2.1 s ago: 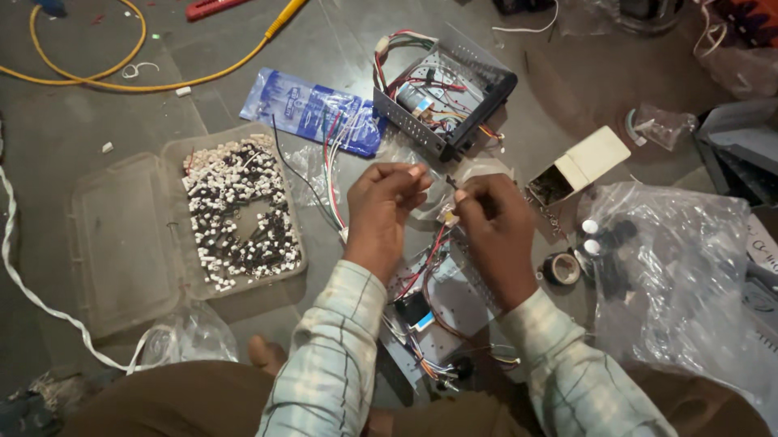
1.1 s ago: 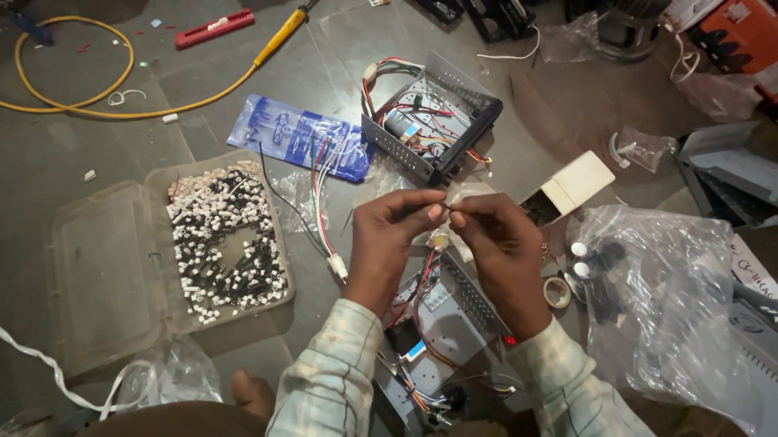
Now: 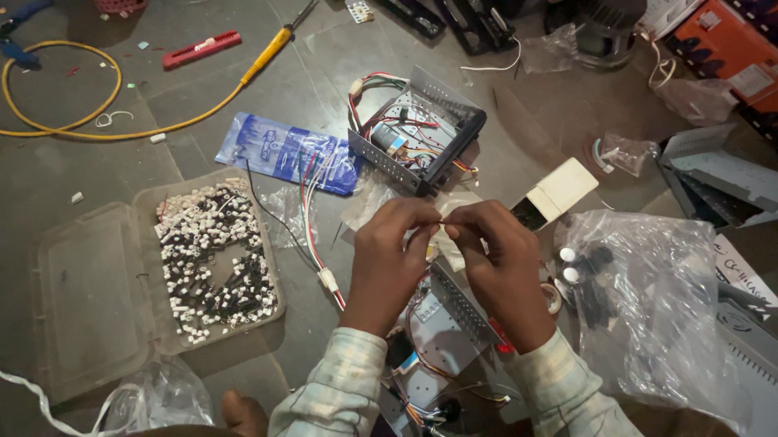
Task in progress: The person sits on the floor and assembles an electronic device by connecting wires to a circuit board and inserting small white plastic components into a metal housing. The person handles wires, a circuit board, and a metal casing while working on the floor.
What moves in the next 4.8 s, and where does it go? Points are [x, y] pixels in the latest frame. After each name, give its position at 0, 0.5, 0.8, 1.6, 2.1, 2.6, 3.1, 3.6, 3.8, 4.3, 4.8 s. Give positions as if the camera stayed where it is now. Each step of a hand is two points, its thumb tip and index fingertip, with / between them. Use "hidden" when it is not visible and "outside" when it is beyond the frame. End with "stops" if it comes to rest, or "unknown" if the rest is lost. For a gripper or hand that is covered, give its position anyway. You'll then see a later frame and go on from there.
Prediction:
open grey metal chassis with wires: [435, 347] [435, 347] [435, 347] [435, 347] [435, 347] [435, 347] [435, 347] [435, 347] [435, 347] [426, 348] [414, 347]
left hand: [432, 226]/[434, 214] [429, 227]/[430, 199] [432, 226]/[428, 199] [443, 228]/[440, 222] [437, 232]/[439, 226] [441, 236]/[442, 228] [373, 262]/[372, 252] [400, 292]/[375, 283] [379, 294]/[378, 288] [388, 294]/[389, 296] [396, 291]/[395, 295]
right hand: [449, 230]/[452, 220] [449, 231]/[452, 228] [453, 222]/[454, 225] [461, 222]/[455, 219] [461, 221]/[455, 226] [466, 208]/[466, 250] [458, 242]/[459, 241] [456, 289]/[457, 285] [454, 285]/[456, 286] [449, 283]/[447, 285] [443, 294]/[435, 289]

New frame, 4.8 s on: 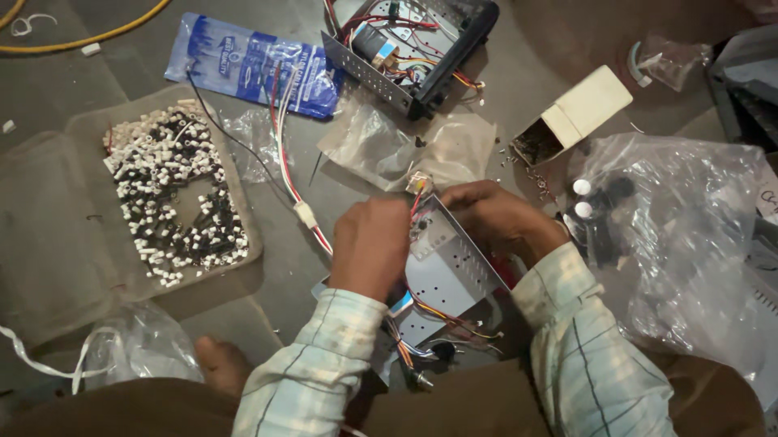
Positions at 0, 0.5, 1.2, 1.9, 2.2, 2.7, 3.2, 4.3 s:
open grey metal chassis with wires: [411, 282] [413, 279] [411, 279] [415, 284] [409, 286] [412, 286] [410, 284] [378, 280]
small beige circuit board: [427, 235] [426, 234] [435, 231] [413, 224] [405, 221] [402, 216] [401, 212] [388, 208]
left hand: [395, 221]/[393, 225] [392, 223]/[393, 221] [418, 244]/[415, 215] [411, 230]/[413, 213] [395, 225]/[395, 222] [393, 221]/[376, 210] [393, 214]/[375, 207] [371, 210]/[360, 199]

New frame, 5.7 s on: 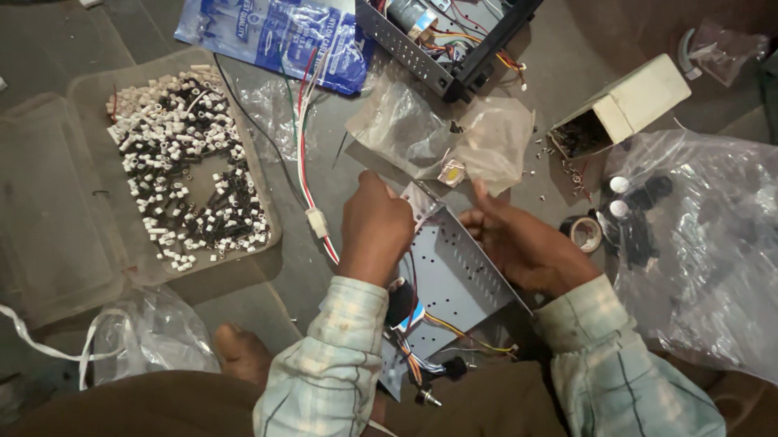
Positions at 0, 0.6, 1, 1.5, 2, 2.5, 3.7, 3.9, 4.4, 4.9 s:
open grey metal chassis with wires: [425, 291] [427, 296] [425, 302] [421, 297] [419, 298] [422, 301] [414, 297] [397, 289] [399, 293] [420, 298]
small beige circuit board: [419, 204] [414, 226] [410, 242] [430, 243] [437, 241] [438, 238] [421, 239] [421, 239] [421, 239] [440, 244]
left hand: [394, 195]/[380, 189] [390, 196]/[379, 194] [396, 228]/[383, 226] [406, 219]/[399, 225] [413, 220]/[412, 222] [429, 209]/[395, 221] [381, 289]/[388, 280] [411, 368]/[416, 342] [404, 339]/[400, 321] [421, 252]/[408, 247]
right hand: [478, 190]/[452, 229] [447, 211]/[437, 235] [451, 211]/[447, 235] [443, 208]/[439, 236] [442, 204]/[440, 228] [441, 205]/[439, 229] [433, 200]/[418, 218] [422, 196]/[425, 216] [419, 202]/[410, 220] [421, 203]/[433, 224]

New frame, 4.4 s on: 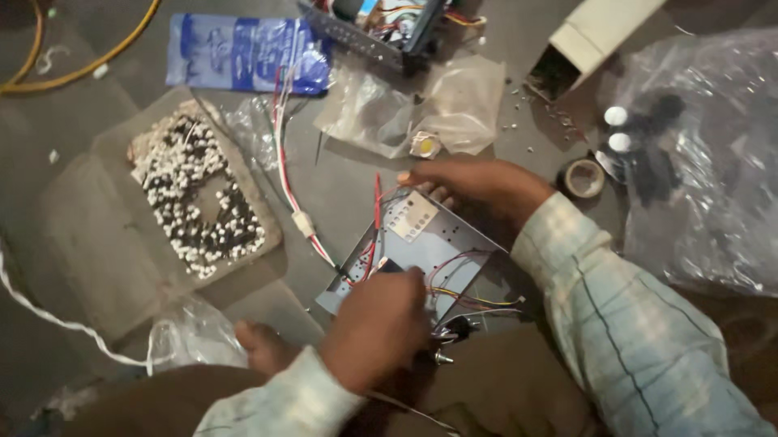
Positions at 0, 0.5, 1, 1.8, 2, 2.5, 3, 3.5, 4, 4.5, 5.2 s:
open grey metal chassis with wires: [407, 269] [430, 272] [424, 277] [428, 278] [427, 277] [420, 280] [409, 281] [399, 279] [398, 274] stops
small beige circuit board: [411, 215] [435, 215] [433, 219] [437, 219] [435, 215] [430, 218] [425, 214] [399, 223] stops
left hand: [416, 313]/[411, 296] [409, 228]/[401, 225] [417, 218]/[404, 212] [421, 219]/[408, 212] [419, 220]/[405, 214] [416, 219]/[413, 206] [413, 222]/[399, 190] [150, 168]/[158, 167] [164, 221]/[156, 205] [186, 213]/[180, 195] [134, 170]/[121, 159]
right hand: [409, 178]/[412, 196] [414, 178]/[434, 195] [414, 181]/[420, 197] [417, 181]/[423, 199] [416, 177]/[418, 197] [412, 181]/[422, 201] [409, 169]/[406, 187] [398, 180]/[406, 198] [401, 178]/[415, 197] [398, 178]/[405, 201] [400, 176]/[410, 197]

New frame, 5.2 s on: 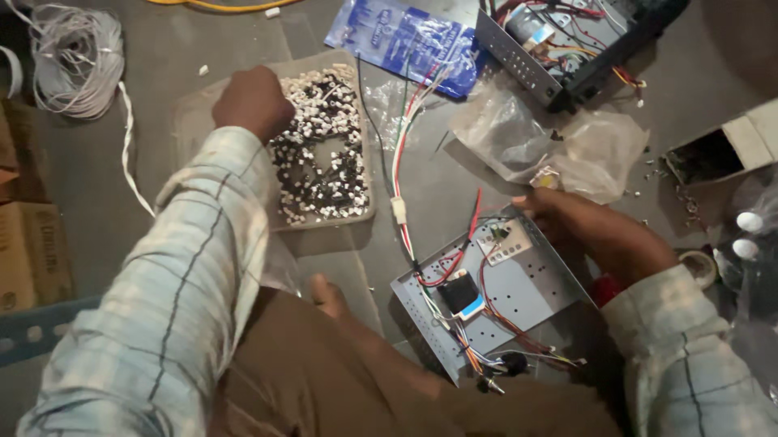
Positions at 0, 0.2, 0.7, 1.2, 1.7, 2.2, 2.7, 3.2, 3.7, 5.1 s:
open grey metal chassis with wires: [486, 286] [485, 291] [499, 300] [496, 298] [492, 293] [491, 293] [483, 293] [488, 302] [484, 307] [482, 300]
left hand: [279, 112]/[270, 99] [286, 112]/[281, 104] [284, 119]/[285, 116] [268, 108]/[272, 105] [276, 133]/[274, 115] [279, 137]/[285, 129] [288, 129]/[287, 120] [493, 242]/[493, 213] [499, 240]/[495, 203] [503, 236]/[506, 201]

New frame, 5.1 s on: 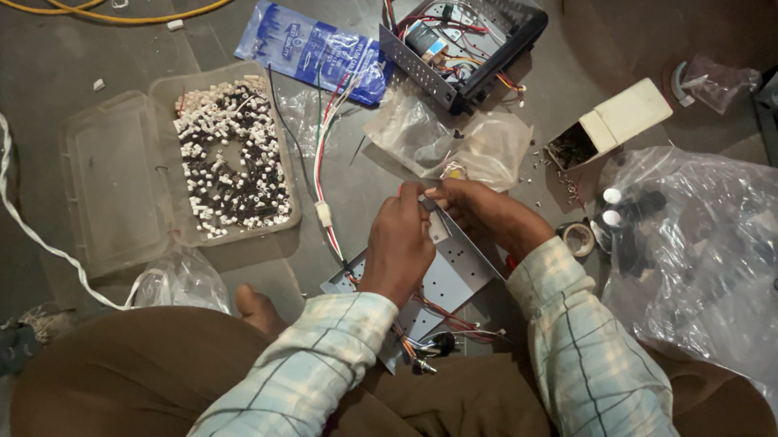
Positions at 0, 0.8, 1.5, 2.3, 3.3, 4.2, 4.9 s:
left hand: [424, 222]/[423, 192] [429, 221]/[423, 197] [424, 228]/[420, 191] [422, 250]/[426, 230] [425, 231]/[427, 204] [417, 232]/[441, 205] [428, 225]/[425, 216]

